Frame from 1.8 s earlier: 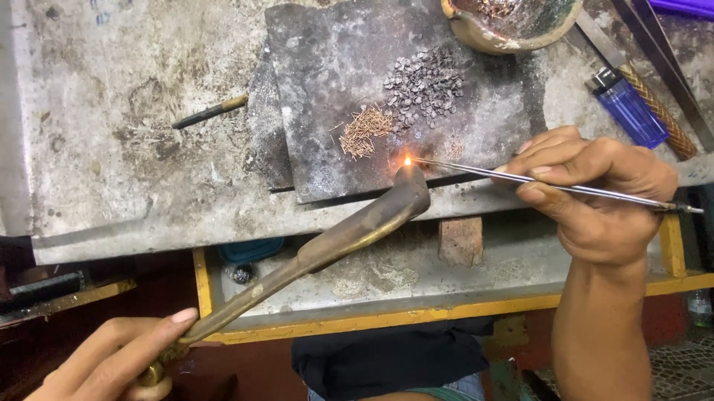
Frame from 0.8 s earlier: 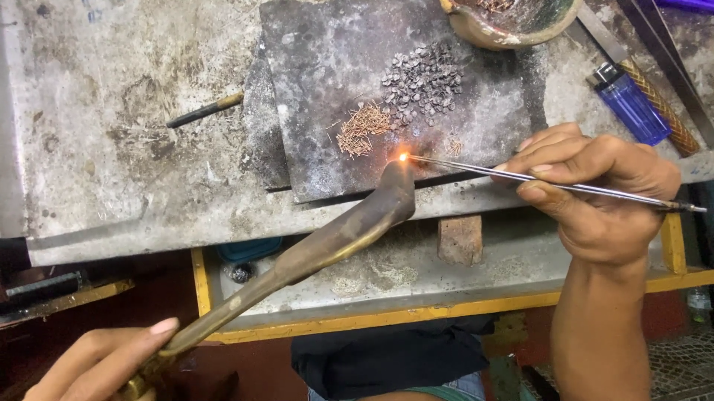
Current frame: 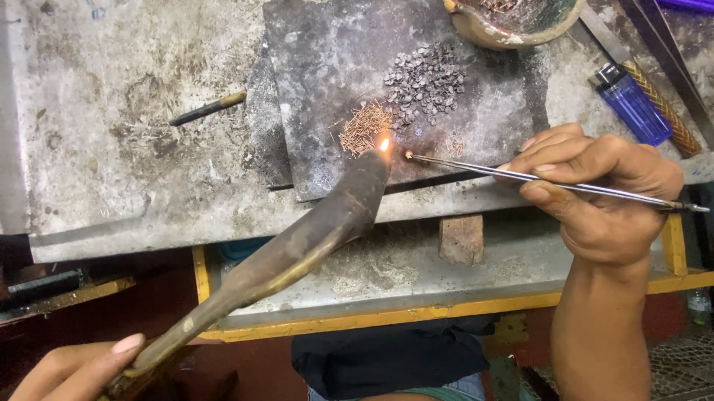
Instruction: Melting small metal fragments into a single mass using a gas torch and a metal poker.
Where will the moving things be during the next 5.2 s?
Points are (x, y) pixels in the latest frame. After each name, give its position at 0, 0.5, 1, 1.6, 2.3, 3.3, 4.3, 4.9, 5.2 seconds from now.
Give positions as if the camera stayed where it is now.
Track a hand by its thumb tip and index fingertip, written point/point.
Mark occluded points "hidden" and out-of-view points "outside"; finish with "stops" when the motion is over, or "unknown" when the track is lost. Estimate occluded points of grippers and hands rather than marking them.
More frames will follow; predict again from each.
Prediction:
brass gas torch: (271, 267) (230, 247) (210, 222) (211, 225) (222, 225) (301, 261) (306, 256) (276, 259) (273, 258)
long steel tweezers: (558, 183) (568, 182) (676, 65) (574, 176) (568, 179) (566, 194) (590, 186) (600, 162) (604, 129)
small metal piece: hidden hidden hidden hidden (422, 137) (419, 158) stops
left hand: (132, 393)/(146, 339) (119, 394)/(124, 338) (138, 376)/(125, 316) (136, 373)/(129, 314) (141, 376)/(141, 313) (176, 370)/(195, 313) (176, 369)/(197, 306) (159, 378)/(167, 312) (155, 377)/(167, 314)
right hand: (519, 184)/(549, 180) (532, 184)/(558, 178) (644, 31)/(686, 51) (541, 171)/(572, 166) (522, 182)/(557, 176) (523, 198)/(552, 186) (568, 176)/(597, 174) (592, 136)/(619, 163) (593, 100)/(629, 131)

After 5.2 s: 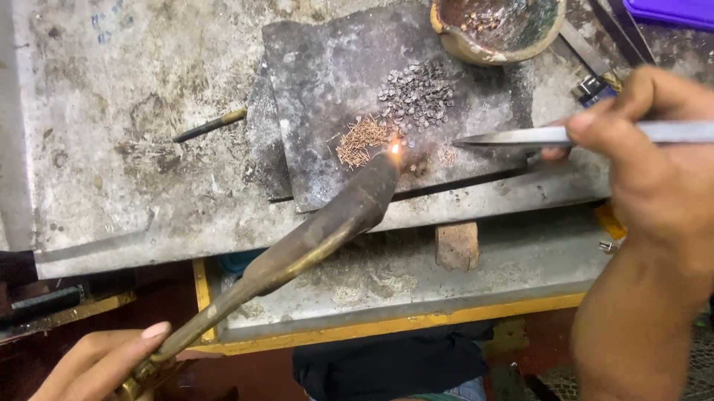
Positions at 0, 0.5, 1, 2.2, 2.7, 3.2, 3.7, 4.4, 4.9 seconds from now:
brass gas torch: (273, 267) (269, 266) (303, 278) (311, 265) (317, 271) stops
long steel tweezers: (586, 136) (549, 67) (568, 183) (550, 192) (546, 192) stops
left hand: (159, 388)/(170, 325) (157, 396)/(166, 329) (170, 392)/(191, 331) (186, 375)/(202, 318) (185, 376)/(205, 321) (184, 378)/(203, 323) (186, 370)/(208, 318) (185, 375)/(208, 316) (189, 380)/(207, 323)
right hand: (574, 109)/(608, 138) (520, 57)/(530, 93) (543, 184)/(569, 179) (522, 200)/(548, 190) (520, 197)/(545, 191) stops

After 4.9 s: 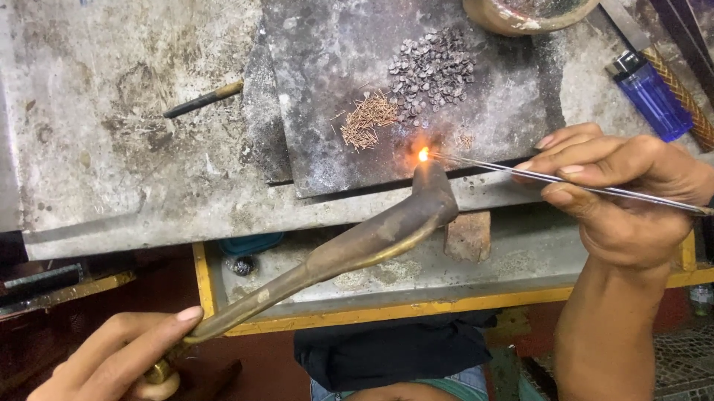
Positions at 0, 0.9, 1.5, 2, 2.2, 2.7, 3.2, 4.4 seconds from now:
brass gas torch: (321, 261) (293, 276) (269, 272) (246, 248) (231, 251) (232, 240) (235, 241) (316, 269)
long steel tweezers: (572, 184) (572, 185) (575, 184) (670, 34) (645, 91) (604, 160) (591, 176) (583, 194)
small metal piece: hidden hidden hidden hidden hidden hidden (441, 133) (430, 156)
left hand: (185, 371)/(202, 313) (151, 381)/(171, 326) (139, 391)/(152, 333) (126, 395)/(136, 336) (122, 400)/(127, 341) (129, 388)/(132, 330) (129, 383)/(134, 330) (173, 371)/(198, 318)
right hand: (540, 186)/(574, 183) (542, 186)/(572, 181) (548, 187)/(578, 183) (682, 44)/(683, 23) (667, 121)/(666, 101) (556, 145)/(597, 148) (556, 182)/(598, 171) (535, 199)/(572, 184)

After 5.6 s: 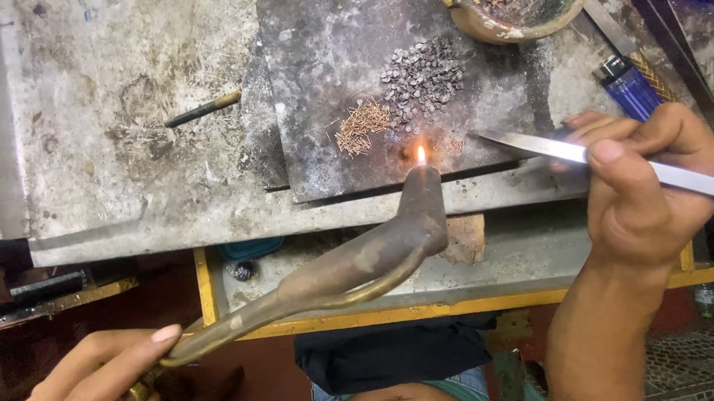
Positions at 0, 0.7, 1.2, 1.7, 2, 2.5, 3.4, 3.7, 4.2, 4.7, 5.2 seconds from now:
brass gas torch: (312, 285) (288, 284) (285, 284) (282, 287) (288, 283) (313, 283) (327, 287) (327, 283) (325, 288) (325, 291) (322, 285)
long steel tweezers: (597, 159) (590, 159) (594, 149) (597, 78) (604, 73) (579, 179) (574, 182) stops
left hand: (172, 382)/(185, 326) (155, 382)/(169, 332) (156, 385)/(169, 333) (159, 393)/(167, 333) (157, 390)/(174, 335) (165, 383)/(193, 330) (171, 371)/(198, 329) (161, 376)/(202, 327) (171, 370)/(196, 329) (165, 373)/(196, 333) (170, 372)/(204, 324)
right hand: (597, 144)/(630, 160) (580, 144)/(612, 161) (588, 131)/(615, 152) (567, 42)/(603, 88) (564, 51)/(602, 77) (555, 180)/(581, 177) (549, 188)/(573, 187) (549, 187)/(571, 185) (551, 188)/(581, 181) (544, 190)/(569, 184) (541, 188)/(568, 185)

